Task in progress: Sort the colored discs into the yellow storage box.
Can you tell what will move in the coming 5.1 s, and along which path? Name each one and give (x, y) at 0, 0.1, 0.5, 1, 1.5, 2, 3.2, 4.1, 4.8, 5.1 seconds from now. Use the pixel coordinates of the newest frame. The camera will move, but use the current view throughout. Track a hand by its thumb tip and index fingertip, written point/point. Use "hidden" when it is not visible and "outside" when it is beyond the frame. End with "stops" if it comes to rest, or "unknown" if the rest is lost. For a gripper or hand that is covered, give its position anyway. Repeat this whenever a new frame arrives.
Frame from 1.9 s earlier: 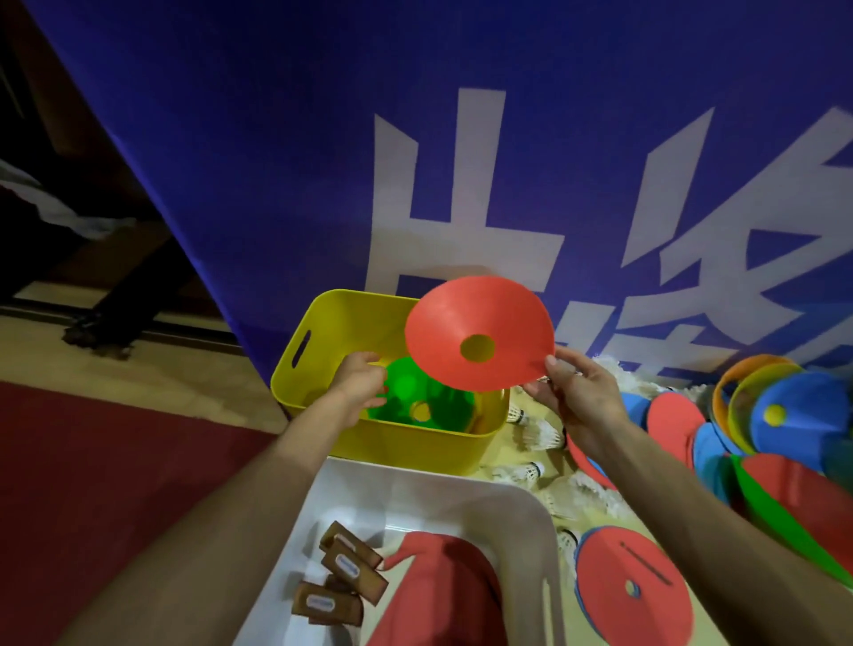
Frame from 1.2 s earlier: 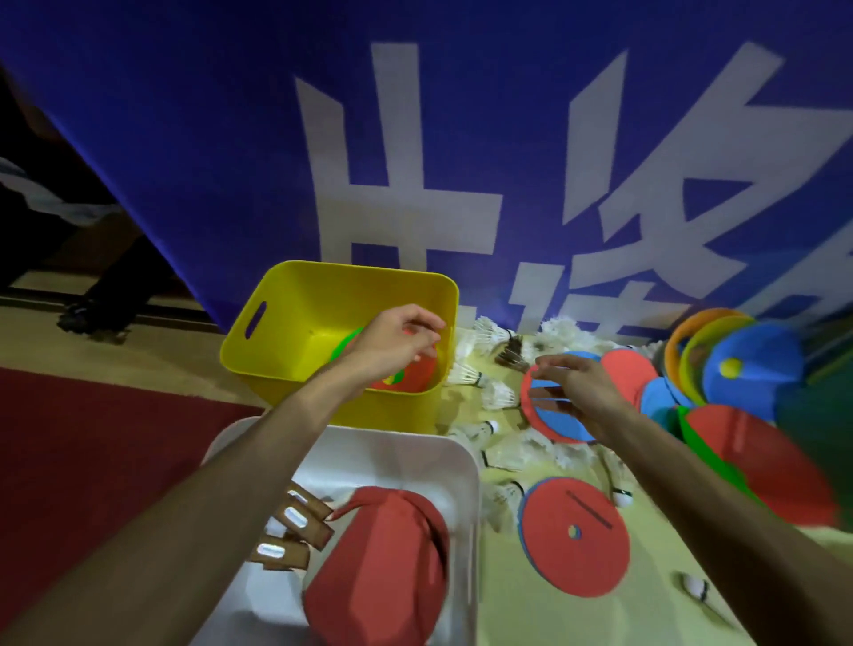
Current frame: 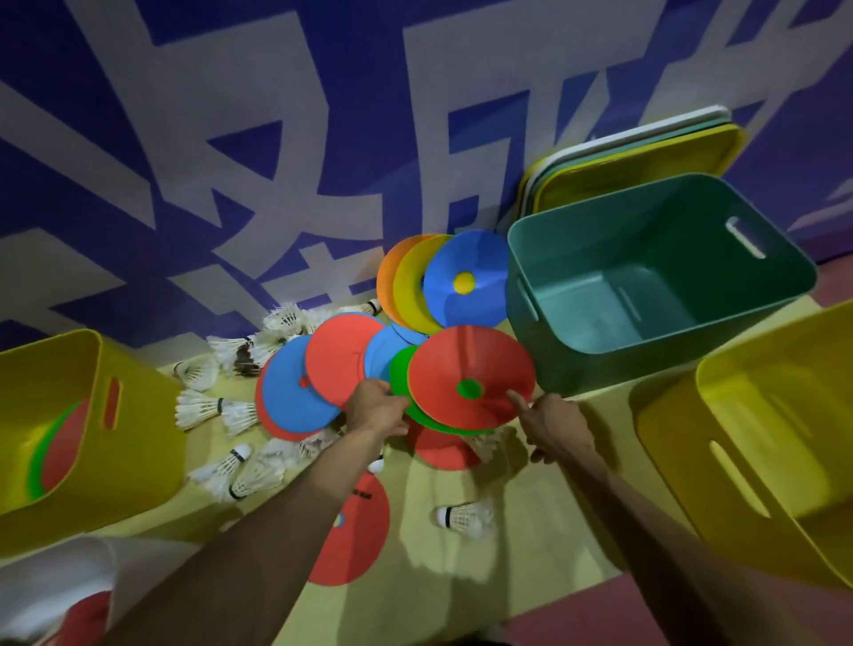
green cone disc: (407, 384) (408, 382) (392, 388) (339, 376) (223, 361) outside hidden hidden hidden hidden
red cone disc: (471, 378) (473, 378) (468, 391) (455, 391) (434, 384) (207, 290) (57, 452) stops
red cone disc: hidden hidden hidden hidden hidden (479, 368) (479, 368) (468, 383) (476, 392) (479, 397)
orange cone disc: hidden hidden hidden hidden hidden hidden hidden (406, 376) (423, 375) (420, 377)
left hand: (406, 401)/(398, 399) (402, 399)/(397, 391) (370, 387)/(365, 376) (299, 376)/(298, 359) (189, 371)/(181, 357) outside outside (312, 399)/(324, 386) (423, 385)/(410, 384) (411, 403)/(416, 394)
right hand: (507, 386)/(529, 428) (503, 390)/(524, 421) (487, 406)/(524, 417) (512, 413)/(521, 407) (479, 366)/(471, 344) (255, 361)/(242, 337) (65, 420)/(86, 388) (463, 395)/(461, 403) (526, 413)/(535, 412) (535, 419)/(541, 420)

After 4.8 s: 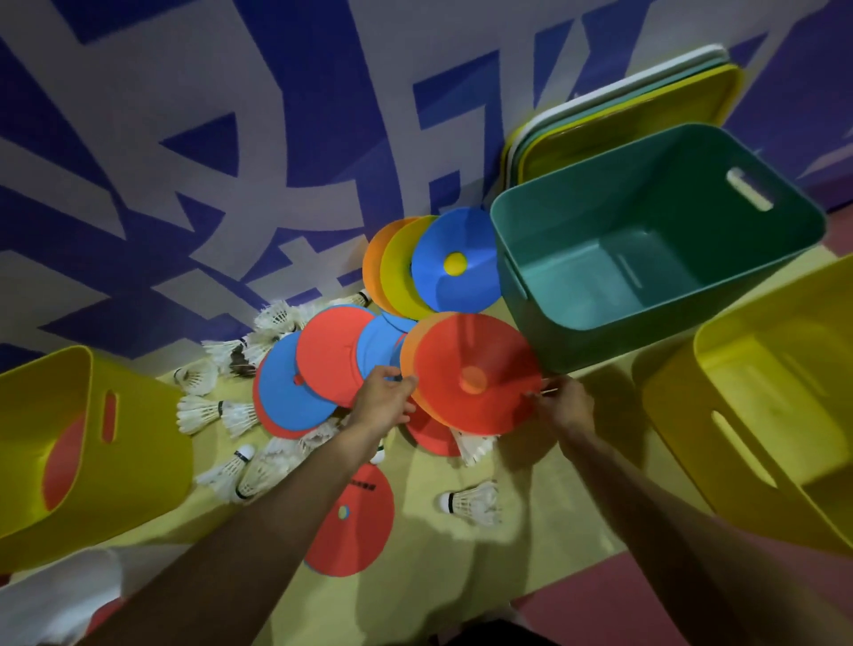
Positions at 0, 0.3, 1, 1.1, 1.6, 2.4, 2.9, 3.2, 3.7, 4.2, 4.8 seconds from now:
red cone disc: (476, 374) (479, 379) (334, 326) (291, 316) (125, 333) (86, 452) stops
orange cone disc: (416, 362) (413, 365) (196, 349) (128, 350) outside outside outside outside hidden hidden hidden
left hand: (416, 373)/(404, 373) (406, 392)/(411, 383) (153, 380)/(165, 368) (77, 389)/(89, 379) outside outside (95, 422)/(91, 409) (242, 373)/(250, 361) (367, 298)/(377, 286) (389, 288)/(388, 286) (355, 280)/(358, 273)
right hand: (525, 393)/(535, 390) (535, 398)/(540, 398) (378, 360)/(377, 343) (330, 354)/(322, 340) (128, 380)/(130, 365) (84, 424)/(87, 418) (277, 393)/(273, 395) (402, 368)/(394, 370) (480, 342)/(477, 344) (473, 324)/(469, 326) (456, 313)/(458, 306)

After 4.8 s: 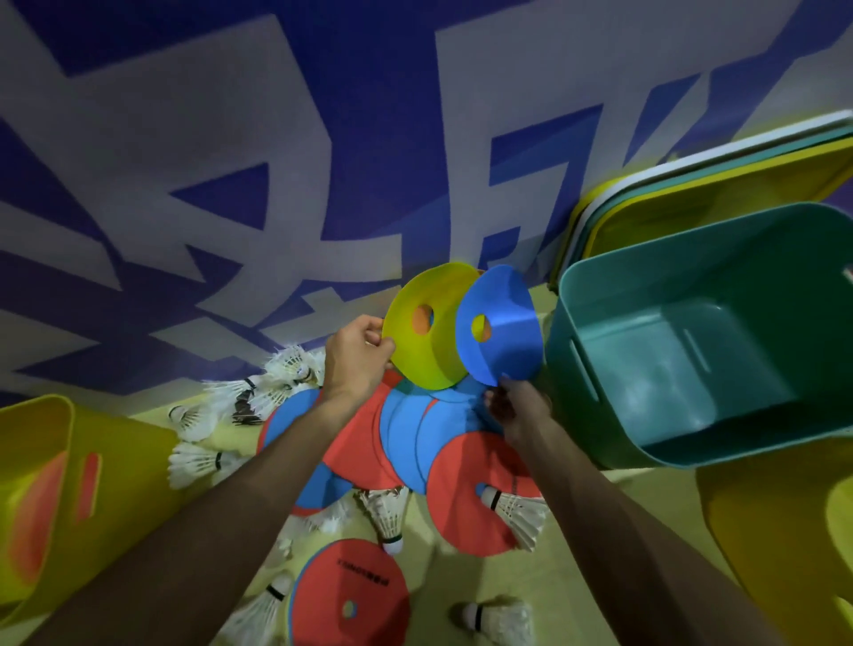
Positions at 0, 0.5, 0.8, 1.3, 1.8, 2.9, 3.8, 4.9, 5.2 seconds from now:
yellow cone disc: (429, 325) (246, 354) outside outside outside hidden hidden hidden hidden
blue cone disc: (497, 326) (422, 303) (238, 325) (47, 398) outside (34, 525) stops
orange cone disc: (413, 316) (413, 316) (413, 316) (413, 316) (413, 316) (413, 316) (452, 324) (433, 349) (371, 350)
left hand: (385, 342)/(389, 334) (169, 385)/(177, 377) outside outside outside (192, 466)/(207, 456) (413, 340)/(398, 319) (355, 385)/(366, 369) (276, 426)/(276, 404)
right hand: (495, 382)/(499, 378) (433, 387)/(438, 365) (271, 414)/(273, 380) (73, 487)/(112, 436) outside (383, 461)/(380, 443) (518, 409)/(522, 404) (493, 399)/(488, 411) (432, 405)/(417, 384)

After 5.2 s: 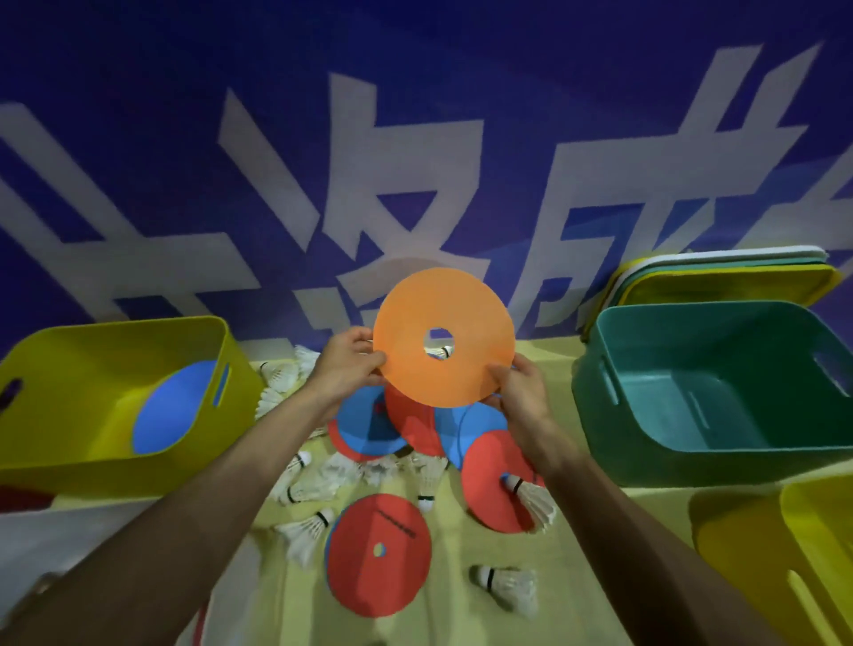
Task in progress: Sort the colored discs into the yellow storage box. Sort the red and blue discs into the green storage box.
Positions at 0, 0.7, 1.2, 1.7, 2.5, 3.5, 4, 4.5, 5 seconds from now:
orange cone disc: (443, 337) (231, 334) (151, 413) stops
flat red disc: (505, 481) (505, 481) (505, 481) (505, 481) (505, 481) (498, 477) (465, 457) (445, 414) (568, 341)
flat red disc: (378, 551) (378, 551) (378, 551) (378, 551) (378, 551) (375, 552) (379, 552) (356, 531) (421, 413)
left hand: (381, 359)/(384, 345) (53, 396)/(49, 390) outside (107, 432)/(103, 429) (380, 510)/(390, 506) (377, 569)/(321, 545) (367, 558)/(328, 532) (340, 509)/(346, 497) (405, 410)/(391, 397)
right hand: (490, 372)/(481, 356) (263, 362)/(254, 350) (176, 392)/(192, 375) (302, 417)/(300, 410) (501, 479)/(515, 483) (497, 449)/(500, 430) (476, 431)/(466, 416) (491, 391)/(484, 382) (621, 333)/(627, 322)

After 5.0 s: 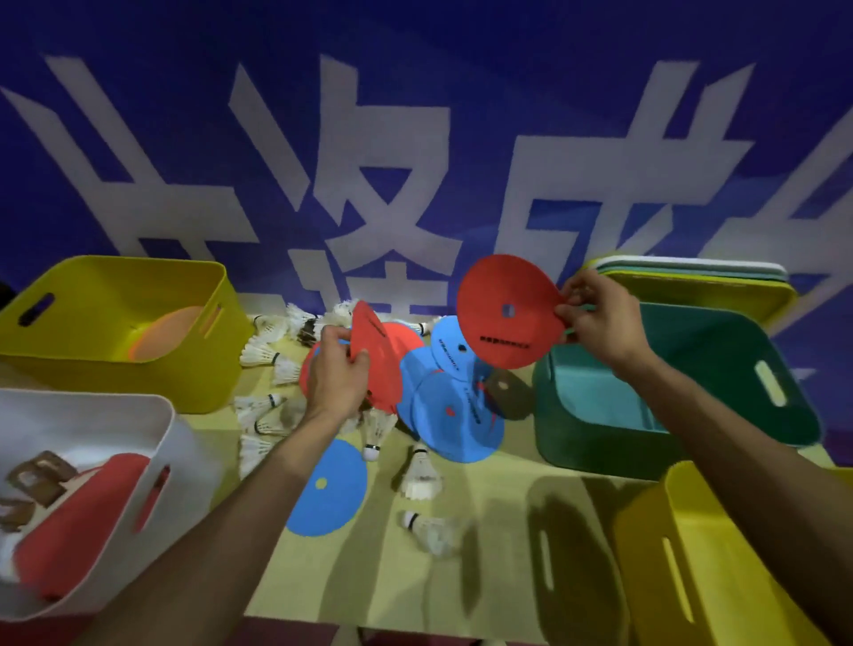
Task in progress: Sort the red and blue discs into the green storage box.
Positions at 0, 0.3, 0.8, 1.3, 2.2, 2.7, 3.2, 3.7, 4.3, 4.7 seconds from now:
flat red disc: (509, 310) (634, 323) (599, 385) (590, 404) (590, 404) hidden hidden hidden hidden hidden
flat red disc: (375, 356) (500, 338) (508, 341) (516, 325) (659, 339) (601, 393) (606, 406) stops
left hand: (360, 348)/(350, 336) (471, 332)/(465, 312) (488, 339)/(479, 318) (491, 333)/(481, 308) (607, 341)/(593, 323) (554, 349)/(557, 339) (541, 361)/(544, 353) (464, 367)/(471, 357) (314, 438)/(318, 431) (299, 486)/(280, 485)
right hand: (559, 311)/(562, 299) (681, 322)/(678, 301) (637, 373)/(623, 359) (621, 382)/(614, 379) (714, 351)/(714, 337) (647, 383)/(636, 372) (635, 379)/(626, 369) (577, 302)/(566, 288) (421, 399)/(423, 385) (417, 435)/(433, 414)

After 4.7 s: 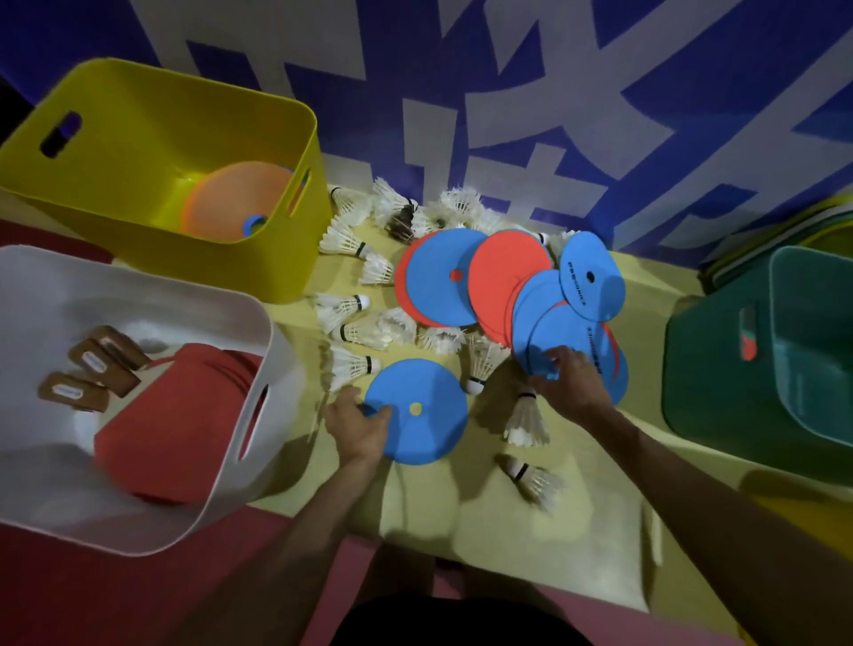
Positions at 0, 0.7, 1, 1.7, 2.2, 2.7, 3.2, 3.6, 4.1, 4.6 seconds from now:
flat blue disc: (416, 409) (430, 417) (446, 415) (621, 332) (771, 305) (739, 314) outside outside (850, 358) (760, 379)
flat blue disc: (569, 345) (567, 342) (575, 334) (757, 316) outside (748, 379) outside outside outside hidden
left hand: (391, 411)/(367, 403) (400, 407)/(396, 402) (419, 395)/(416, 394) (574, 322)/(574, 316) (741, 312)/(698, 285) (692, 323)/(674, 301) (814, 298)/(813, 270) outside (809, 346)/(800, 331) (730, 351)/(741, 343)
right hand: (532, 380)/(549, 356) (526, 372)/(566, 346) (566, 361)/(565, 353) (826, 309)/(789, 263) outside (805, 366)/(777, 349) outside outside outside (816, 380)/(805, 375)

